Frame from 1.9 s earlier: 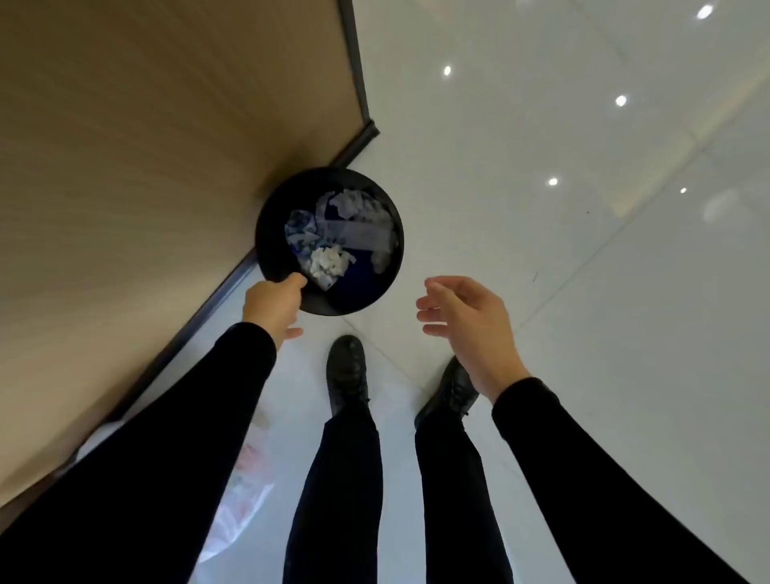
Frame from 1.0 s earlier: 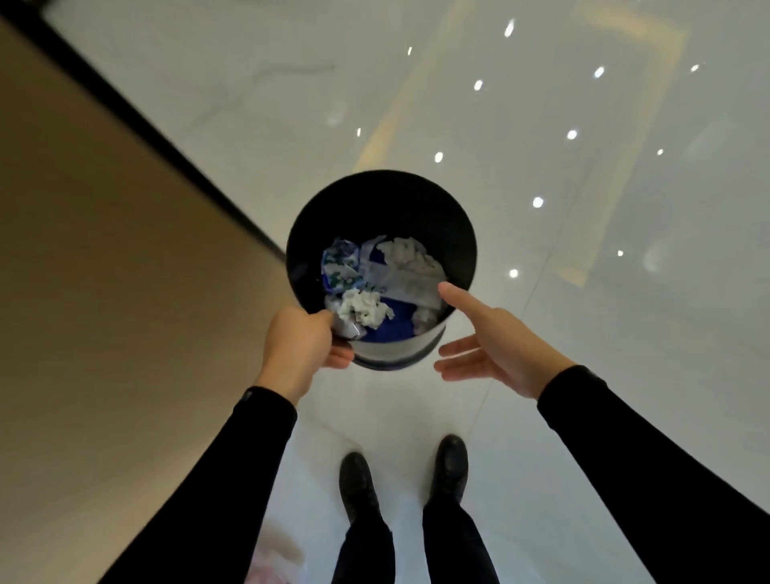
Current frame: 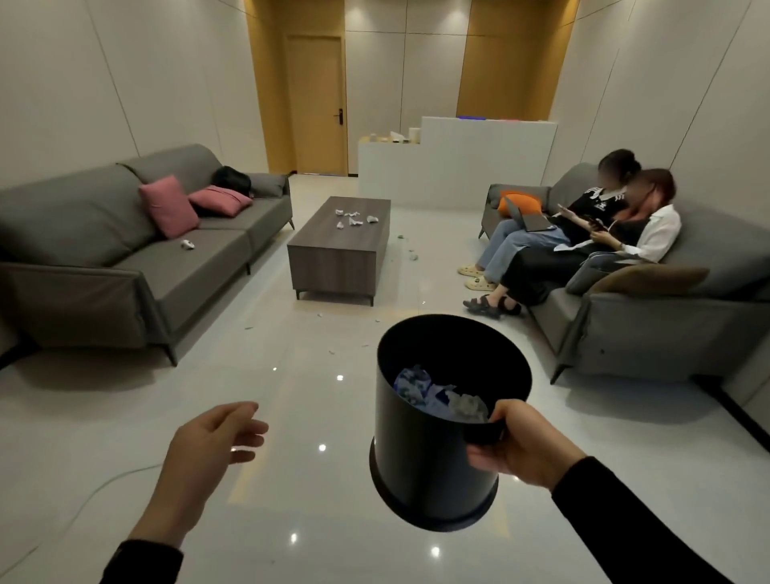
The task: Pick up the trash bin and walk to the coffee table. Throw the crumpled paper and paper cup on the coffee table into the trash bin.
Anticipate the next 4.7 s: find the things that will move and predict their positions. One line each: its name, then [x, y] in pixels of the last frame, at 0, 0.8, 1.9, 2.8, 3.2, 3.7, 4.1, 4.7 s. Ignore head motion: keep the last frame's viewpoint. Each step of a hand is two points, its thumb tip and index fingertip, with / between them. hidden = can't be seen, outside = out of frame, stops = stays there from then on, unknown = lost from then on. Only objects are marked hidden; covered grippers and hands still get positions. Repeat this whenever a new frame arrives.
black round trash bin: [448, 418] [431, 275] [436, 186] [424, 182] [409, 184] [404, 213] [402, 243] [405, 256]
left hand: [248, 408]/[261, 412] [339, 233]/[345, 234] [385, 173]/[388, 172] [388, 171]/[391, 170] [379, 167]/[381, 166] [384, 199]/[386, 198] [388, 225]/[390, 224] [392, 235]/[394, 233]
right hand: [493, 430]/[477, 428] [452, 274]/[448, 277] [447, 185]/[444, 185] [433, 179]/[430, 183] [416, 183]/[414, 186] [414, 208]/[411, 212] [414, 238]/[411, 241] [415, 251]/[413, 255]

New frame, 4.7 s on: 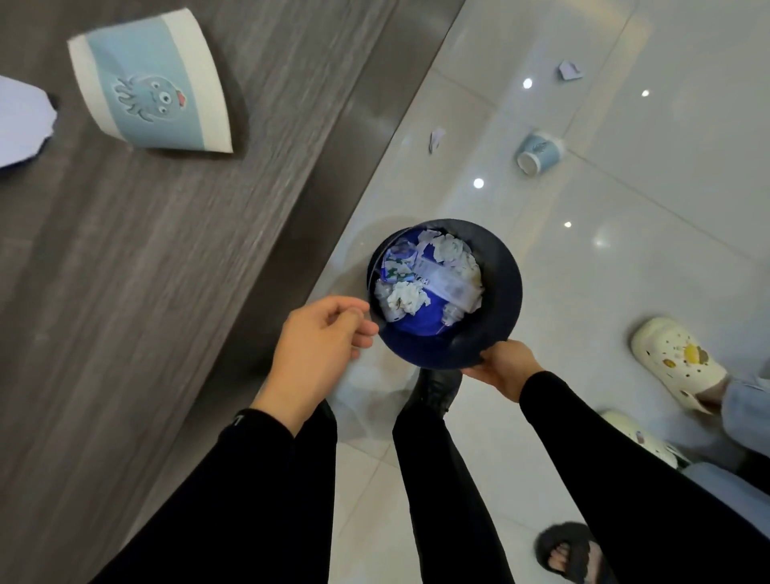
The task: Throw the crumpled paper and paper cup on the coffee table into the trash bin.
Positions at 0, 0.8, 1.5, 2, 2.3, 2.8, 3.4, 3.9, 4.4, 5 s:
small crumpled white paper: outside outside outside outside outside [279, 302] hidden hidden hidden hidden
large flat crumpled white paper: [22, 120] [22, 120] outside [18, 193] [52, 209] [451, 291] hidden hidden hidden hidden
blue and white paper cup: [154, 84] [154, 84] [154, 84] [154, 84] [154, 84] [154, 84] [154, 84] [161, 86] outside outside
left hand: [353, 310]/[373, 306] outside outside outside outside [260, 320]/[264, 268] [394, 330]/[378, 306] outside outside outside
right hand: [480, 356]/[469, 343] outside outside outside outside [461, 278]/[457, 270] [524, 289]/[515, 265] [62, 91]/outside outside outside

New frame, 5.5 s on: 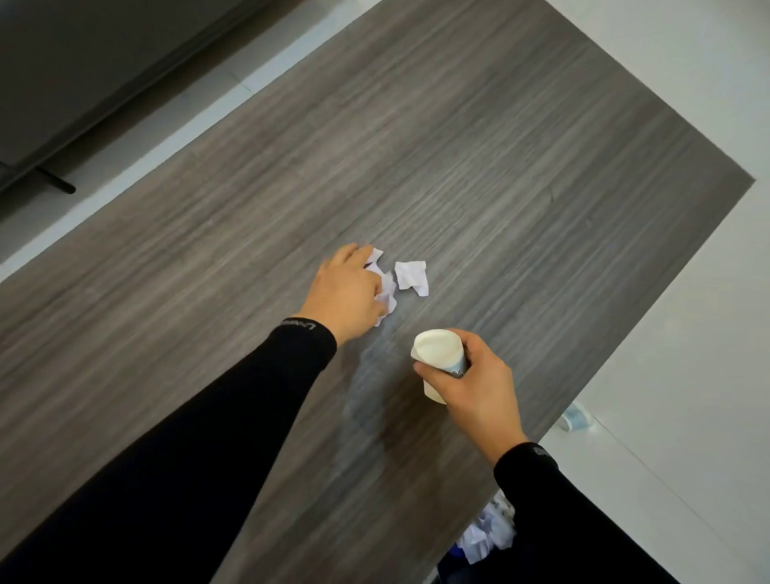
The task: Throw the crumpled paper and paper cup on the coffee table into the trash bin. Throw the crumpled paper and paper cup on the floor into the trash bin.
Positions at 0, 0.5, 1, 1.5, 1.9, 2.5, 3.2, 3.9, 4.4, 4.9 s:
black round trash bin: [487, 548] [487, 548] [487, 548] [487, 548] [487, 548] [485, 538] [579, 517] [745, 409] outside [740, 288]
blue and white paper cup: [440, 360] [465, 360] [536, 407] outside [553, 576] stops
torn white paper scrap: [411, 277] [427, 295] [436, 384] outside hidden hidden hidden hidden hidden hidden
left hand: [383, 301]/[372, 301] [424, 306]/[421, 295] [446, 395]/[457, 389] outside outside [483, 565]/[483, 552] [622, 556]/[633, 555] outside outside outside
right hand: [413, 365]/[436, 340] [444, 355]/[474, 334] [527, 407]/[560, 393] outside outside outside outside outside outside outside

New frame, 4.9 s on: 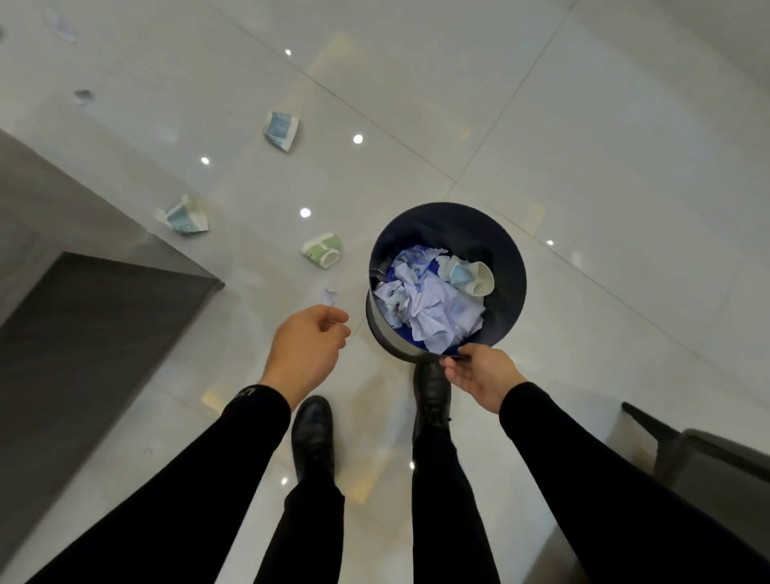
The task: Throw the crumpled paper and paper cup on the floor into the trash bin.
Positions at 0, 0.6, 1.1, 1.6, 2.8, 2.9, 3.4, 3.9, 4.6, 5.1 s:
black round trash bin: [444, 282] [441, 259] [430, 259] stops
blue and white paper cup: [242, 472] [242, 472] [242, 472] [242, 472] [178, 458] [177, 448] [180, 438] [227, 397] [271, 341] [265, 347]
small folded white paper: [282, 398] [282, 398] [282, 398] [282, 398] [282, 398] [282, 398] [279, 395] [278, 347] [314, 297] [314, 275]
left hand: [340, 325]/[349, 317] [381, 302]/[387, 296] [220, 441]/[226, 427] outside/[165, 564] [176, 461]/[163, 459] [178, 448]/[160, 446] [180, 440]/[167, 439] [235, 390]/[230, 397] [270, 331]/[269, 336] [261, 337]/[262, 342]
right hand: [459, 353]/[450, 353] [473, 308]/[467, 313] [252, 370]/[254, 376] [174, 490]/[169, 502] [241, 402]/[238, 407] [242, 399]/[239, 402] [283, 413]/[272, 388] [277, 346]/[275, 344] [318, 294]/[311, 287] [313, 271]/[316, 267]

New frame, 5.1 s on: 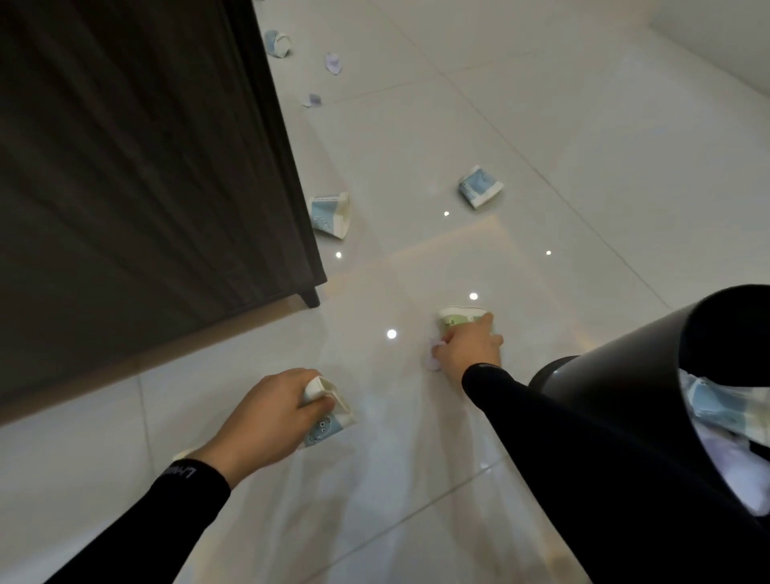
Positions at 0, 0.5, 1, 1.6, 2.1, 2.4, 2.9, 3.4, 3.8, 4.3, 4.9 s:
black round trash bin: [674, 385] [674, 385] [674, 385] [669, 423] [667, 297] [750, 173] [666, 3] [530, 16] [487, 70] [486, 115] [490, 119]
blue and white paper cup: [326, 411] [365, 285] [611, 330] [464, 5] stops
small folded white paper: [437, 355] [459, 230] outside hidden hidden hidden hidden hidden hidden hidden hidden
green and white paper cup: [461, 321] [461, 193] outside [493, 60] stops
left hand: [331, 390]/[326, 399] [394, 248]/[376, 275] outside [748, 262]/[746, 266] [618, 162]/[647, 152] outside outside outside outside outside [355, 149]/[338, 159]
right hand: [444, 346]/[446, 345] [447, 224]/[458, 234] outside outside outside outside outside outside outside [564, 1]/[552, 12] [475, 121]/[481, 127]

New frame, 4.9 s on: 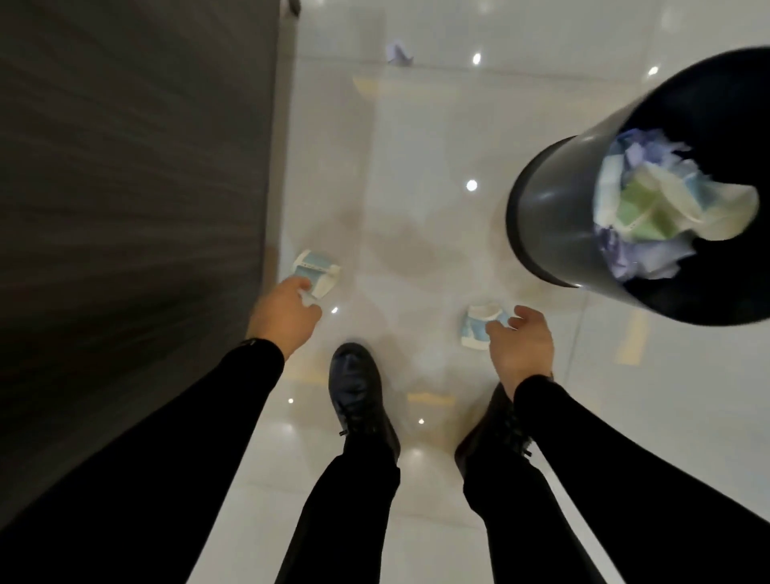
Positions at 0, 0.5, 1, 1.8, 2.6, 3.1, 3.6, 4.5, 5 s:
black round trash bin: [650, 193] [650, 193] [650, 193] [614, 238] outside outside outside stops
blue and white paper cup: [484, 328] [475, 329] [610, 266] outside outside outside outside outside hidden
blue and white paper cup: [315, 273] [334, 296] [522, 216] outside outside outside hidden hidden hidden
tiny folded paper scrap: [399, 55] [399, 55] [399, 55] [399, 55] [399, 55] [399, 55] [399, 55] outside outside
left hand: [317, 308]/[311, 285] [329, 294]/[317, 298] [562, 181]/[534, 211] [573, 148]/[557, 137] outside outside outside outside outside
right hand: [489, 324]/[512, 310] [452, 328]/[489, 319] [645, 238]/[664, 234] [704, 310]/[685, 294] outside outside outside outside outside

